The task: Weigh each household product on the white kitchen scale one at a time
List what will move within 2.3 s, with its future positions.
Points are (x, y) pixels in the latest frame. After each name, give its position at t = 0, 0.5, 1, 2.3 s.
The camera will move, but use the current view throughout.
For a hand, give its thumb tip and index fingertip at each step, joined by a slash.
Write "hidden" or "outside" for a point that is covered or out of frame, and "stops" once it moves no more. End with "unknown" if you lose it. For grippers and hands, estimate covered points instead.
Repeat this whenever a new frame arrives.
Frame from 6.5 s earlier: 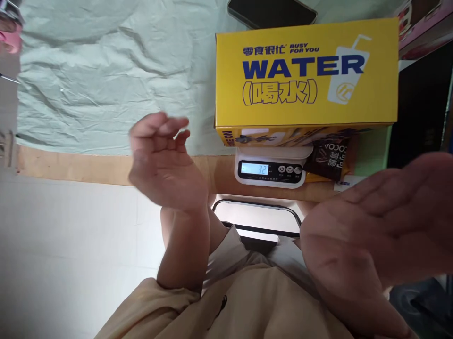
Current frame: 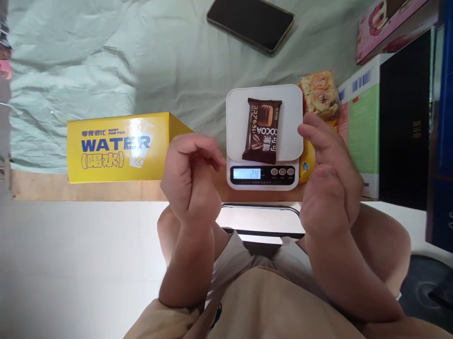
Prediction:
yellow WATER box: (127, 148) (127, 148) (118, 154) (106, 179)
right hand: (310, 172)/(301, 126) (292, 181)/(279, 134) (158, 235)/(173, 166) (280, 175)/(276, 149)

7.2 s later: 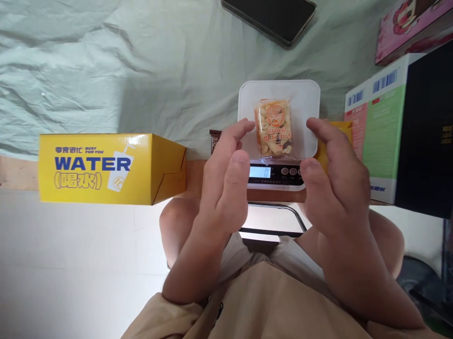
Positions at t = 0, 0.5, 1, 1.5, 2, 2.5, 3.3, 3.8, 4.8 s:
clear-wrapped pastry snack: (274, 127) (266, 129) (214, 153) (222, 150) stops
yellow soap packet: (338, 137) (338, 137) (338, 137) (338, 137) (338, 137) (338, 137) (340, 206) (365, 224) (297, 119)
left hand: (247, 146)/(262, 126) (255, 155)/(268, 122) (170, 157)/(198, 129) (179, 143)/(202, 129) unknown
right hand: (304, 162)/(301, 119) (266, 171)/(275, 122) (211, 204)/(225, 151) (252, 186)/(254, 148) (297, 186)/(315, 146) (291, 207)/(315, 161) (323, 221)/(311, 207) (313, 227)/(305, 233) (296, 133)/(306, 110)

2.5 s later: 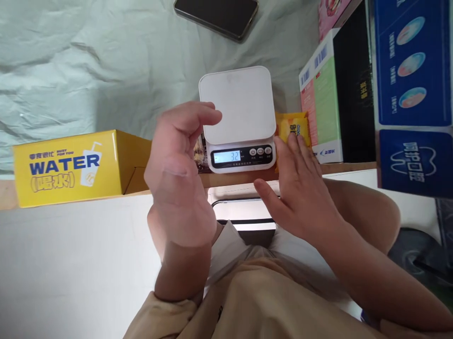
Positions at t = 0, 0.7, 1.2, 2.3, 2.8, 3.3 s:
yellow soap packet: (292, 130) (297, 169) (264, 150) (246, 101) (242, 104) (242, 104)
right hand: (256, 182)/(275, 139) (294, 194)/(280, 182) (264, 191)/(242, 189) (248, 114)/(255, 93) (273, 109)/(268, 103) (275, 116)/(268, 110)

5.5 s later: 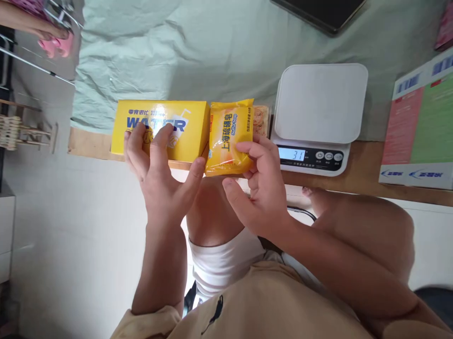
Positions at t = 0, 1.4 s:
right hand: (226, 180)/(233, 148) (220, 209)/(226, 168)

